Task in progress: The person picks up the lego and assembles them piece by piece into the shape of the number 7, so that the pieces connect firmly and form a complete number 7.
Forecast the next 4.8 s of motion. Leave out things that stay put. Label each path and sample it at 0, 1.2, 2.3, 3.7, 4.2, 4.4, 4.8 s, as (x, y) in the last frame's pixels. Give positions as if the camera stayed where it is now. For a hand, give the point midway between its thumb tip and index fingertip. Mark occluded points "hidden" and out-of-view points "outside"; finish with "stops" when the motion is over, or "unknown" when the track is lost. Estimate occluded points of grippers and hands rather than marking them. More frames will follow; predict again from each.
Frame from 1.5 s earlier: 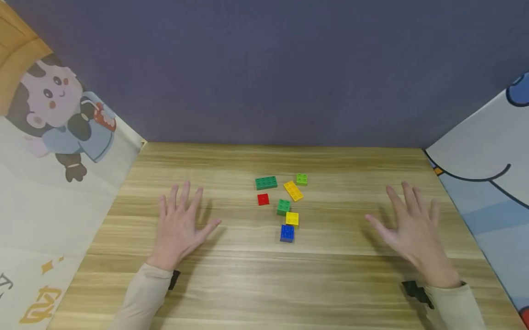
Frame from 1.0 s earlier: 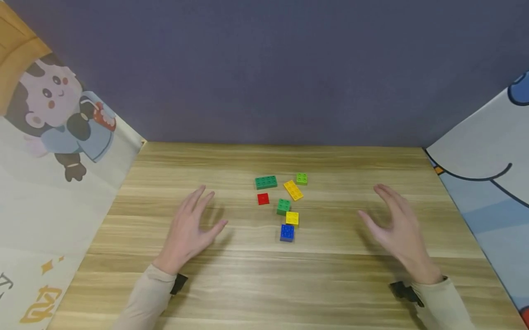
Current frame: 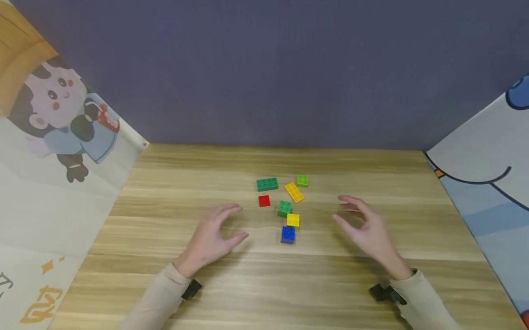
left hand: (246, 223) (283, 236) (289, 236) (286, 237) (285, 234) (286, 233) (286, 229)
right hand: (340, 209) (306, 220) (299, 223) stops

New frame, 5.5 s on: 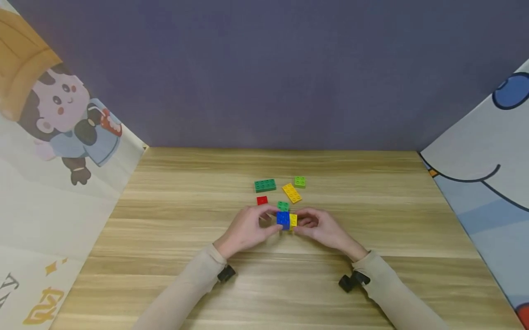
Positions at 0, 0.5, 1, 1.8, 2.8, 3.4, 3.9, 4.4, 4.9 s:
left hand: (284, 221) (287, 219) (290, 218) (291, 217) (294, 219) (293, 220) stops

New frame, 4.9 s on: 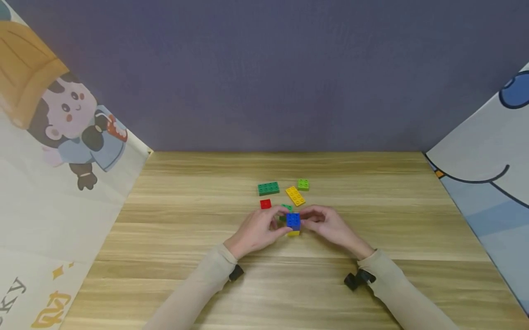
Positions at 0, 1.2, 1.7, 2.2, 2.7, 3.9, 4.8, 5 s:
green square brick: (287, 209) (287, 209) (286, 209) (291, 199) (292, 199) (303, 192) (300, 199) (300, 202)
right hand: (302, 219) (296, 212) (294, 211) (297, 202) (298, 202) (309, 192) (308, 198) (306, 201)

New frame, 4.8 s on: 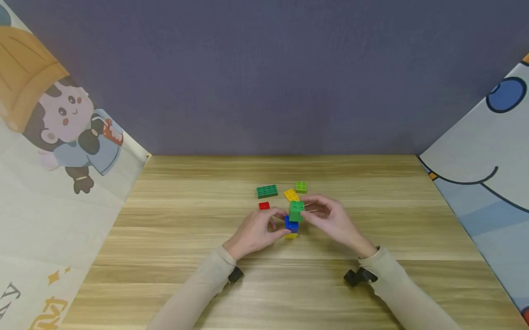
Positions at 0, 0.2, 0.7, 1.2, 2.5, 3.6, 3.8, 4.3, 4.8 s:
left hand: (291, 226) (291, 225) (291, 227) (291, 227) (290, 228) (291, 228) (285, 222) (285, 210) (290, 200)
right hand: (304, 209) (302, 212) (299, 215) (297, 218) (296, 222) stops

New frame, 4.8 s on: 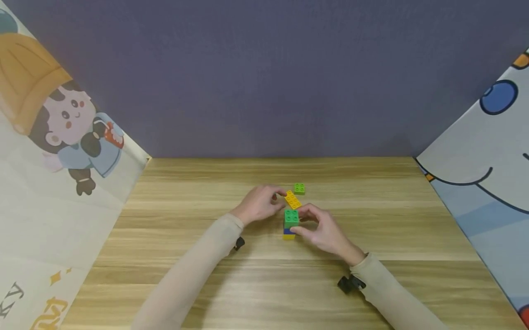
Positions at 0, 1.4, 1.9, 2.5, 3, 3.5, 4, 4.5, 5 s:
long yellow plate: (293, 200) (292, 202) (289, 201) (280, 196) (278, 198) (277, 199) (279, 203) (284, 209) (285, 214)
left hand: (289, 201) (296, 203) (292, 201) (283, 197) (281, 200) (279, 201) (281, 206) (287, 213) (289, 219)

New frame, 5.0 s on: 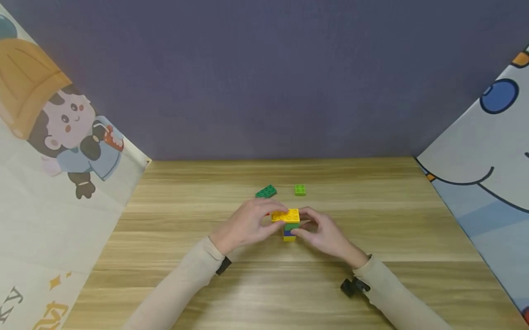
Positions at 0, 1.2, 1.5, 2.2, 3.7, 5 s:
left hand: (289, 220) (290, 222) (289, 222) (290, 222) (280, 201) (270, 212)

